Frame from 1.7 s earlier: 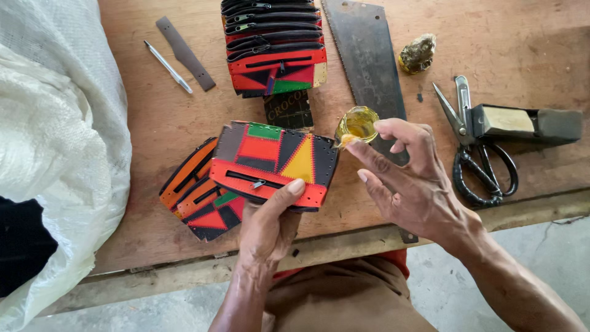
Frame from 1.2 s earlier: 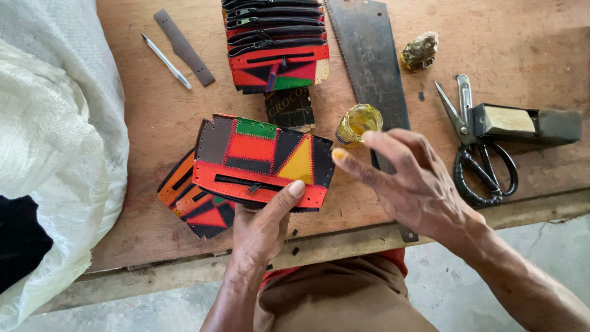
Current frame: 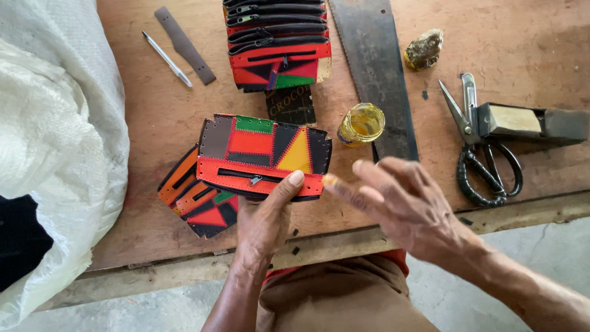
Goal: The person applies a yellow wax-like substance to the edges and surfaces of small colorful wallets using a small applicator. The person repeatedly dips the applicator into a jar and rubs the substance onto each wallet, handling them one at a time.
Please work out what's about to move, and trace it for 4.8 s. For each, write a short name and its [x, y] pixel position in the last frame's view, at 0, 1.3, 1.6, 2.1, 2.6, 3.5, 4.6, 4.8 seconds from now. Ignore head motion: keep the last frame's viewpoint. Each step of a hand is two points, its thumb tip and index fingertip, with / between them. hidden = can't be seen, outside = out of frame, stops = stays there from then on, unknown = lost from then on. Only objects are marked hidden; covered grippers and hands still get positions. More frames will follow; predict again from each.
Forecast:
red patchwork zip wallet: [265, 158] [261, 153] [244, 203] [235, 205] [235, 207] [225, 185] [292, 68] [293, 65]
left hand: [297, 177]/[282, 154] [278, 177]/[274, 161] [231, 192]/[248, 177] [239, 165]/[246, 182] [242, 168]/[247, 184] [226, 150]/[235, 162] [287, 55]/[290, 46] [288, 52]/[289, 42]
right hand: [365, 192]/[334, 179] [389, 150]/[384, 127] [387, 136]/[372, 126] [343, 257]/[323, 195] [339, 253]/[318, 187] [324, 226]/[305, 197] [329, 219]/[314, 197] [330, 219]/[315, 196]

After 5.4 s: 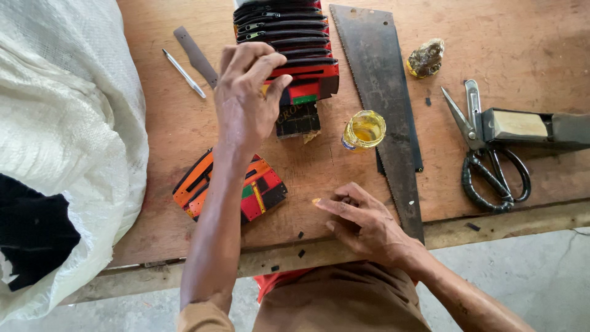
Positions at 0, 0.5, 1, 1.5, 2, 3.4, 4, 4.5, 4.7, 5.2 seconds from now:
red patchwork zip wallet: [295, 81] [282, 98] stops
orange patchwork wallet with green square: [247, 192] [247, 192] [240, 205] [254, 206] [272, 233] [295, 218] [273, 232] [280, 225] [285, 222] [299, 238]
open glass jar of yellow paste: [364, 131] [364, 131] [355, 133] [366, 143] [356, 157] [354, 192] [353, 269] stops
left hand: [287, 76]/[283, 59] [267, 191]/[244, 144] [281, 208]/[235, 174] [291, 232]/[250, 189] [300, 276]/[272, 226] [298, 230]/[295, 213] [283, 266]/[275, 238] [285, 257]/[279, 228] [292, 254]/[289, 228] [288, 275]/[297, 254]
right hand: [331, 225]/[319, 203] [334, 223]/[326, 195] [345, 156]/[404, 81] [350, 170]/[403, 102] [336, 169]/[381, 98] [339, 191]/[362, 118] [377, 240]/[357, 203] [387, 238]/[355, 201] [385, 254]/[373, 222] outside/[342, 260]

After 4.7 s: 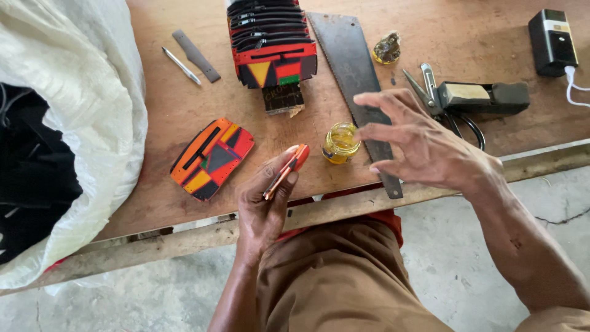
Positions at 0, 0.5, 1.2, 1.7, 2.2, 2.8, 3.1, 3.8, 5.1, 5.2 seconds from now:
orange patchwork wallet with green square: [287, 172] [302, 177] [303, 178] [295, 172] [297, 172] [302, 170] [298, 166] [295, 166] [270, 173] [270, 172]
left hand: [296, 175]/[293, 150] [294, 184]/[303, 149] [294, 187]/[303, 147] [290, 178]/[296, 147] [293, 179]/[298, 146] [295, 178]/[302, 143] [293, 175]/[294, 142] [292, 177]/[291, 142] [299, 191]/[308, 156] [297, 189]/[308, 156]
right hand: [374, 175]/[361, 143] [348, 228]/[339, 150] [333, 230]/[311, 196] [373, 176]/[364, 142] [379, 162]/[348, 148] [340, 231]/[325, 154] [329, 210]/[312, 174] [327, 210]/[307, 184] [354, 194]/[325, 180] [350, 199]/[325, 184]

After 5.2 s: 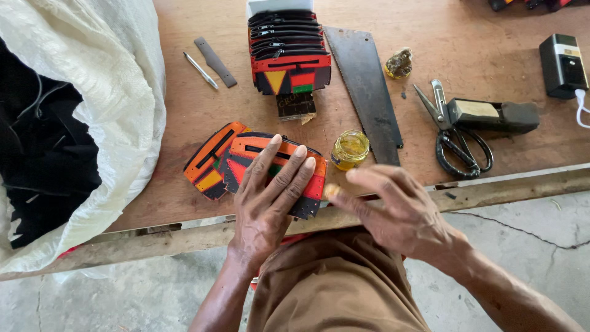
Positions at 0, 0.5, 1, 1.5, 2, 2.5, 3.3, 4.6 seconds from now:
orange patchwork wallet with green square: [275, 173] [272, 174] [272, 173] [268, 173] [272, 173] [274, 170] [281, 174] [280, 200]
left hand: [301, 192]/[312, 160] [298, 188]/[308, 154] [288, 190]/[306, 151] [286, 190]/[298, 147] [281, 189]/[300, 148] [283, 190]/[303, 146] [275, 174]/[273, 160] [313, 195]/[321, 175]
right hand: [352, 203]/[328, 187] [357, 208]/[330, 185] [348, 217]/[324, 193] [342, 231]/[319, 207] [361, 190]/[360, 163] [355, 173]/[365, 146] [371, 178]/[357, 147] [363, 241]/[340, 188]

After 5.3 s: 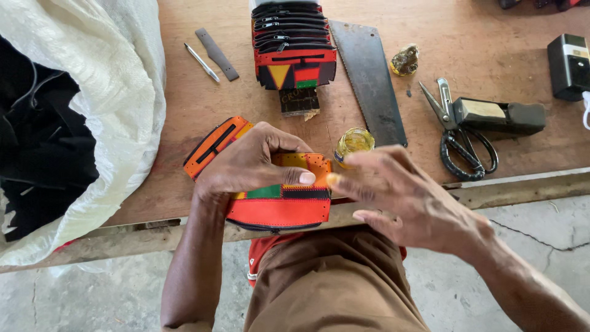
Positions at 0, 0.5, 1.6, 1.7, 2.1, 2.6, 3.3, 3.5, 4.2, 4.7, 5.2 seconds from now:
orange patchwork wallet with green square: [278, 192] [275, 185] [296, 196] [302, 186] [308, 162] [321, 198] [307, 212] [312, 214] [312, 200] [326, 202] [303, 203]
left hand: [313, 183]/[320, 166] [305, 173]/[311, 158] [317, 190]/[318, 175] [314, 180]/[316, 168] [310, 166]/[307, 156] [310, 189]/[301, 182] [294, 213]/[308, 187] [299, 221]/[300, 171] [309, 208]/[314, 192] [312, 213]/[324, 187] [304, 188]/[310, 172]
right hand: [358, 225]/[332, 188] [350, 210]/[332, 186] [345, 202]/[339, 176] [348, 186]/[348, 161] [320, 231]/[323, 154] [338, 214]/[373, 121] [383, 176]/[364, 144] [377, 175]/[351, 153] [391, 179]/[383, 149] [383, 227]/[389, 148] [367, 236]/[367, 157]

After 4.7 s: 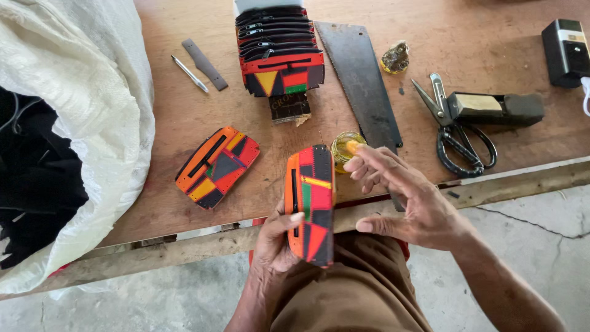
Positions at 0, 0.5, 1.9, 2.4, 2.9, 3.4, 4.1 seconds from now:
orange patchwork wallet with green square: [310, 205] [287, 207] [291, 203] [290, 205] [283, 187] [289, 192] [293, 186]
left hand: [296, 217]/[308, 190] [286, 192]/[293, 175] [293, 189]/[297, 177] [292, 192]/[295, 174] [280, 184]/[286, 170] [286, 193]/[292, 178] [297, 201]/[298, 175]
right hand: [363, 227]/[361, 146] [348, 237]/[342, 157] [336, 211]/[311, 184] [341, 178]/[320, 139] [362, 180]/[355, 155] [370, 167]/[338, 153] [418, 137]/[460, 71]

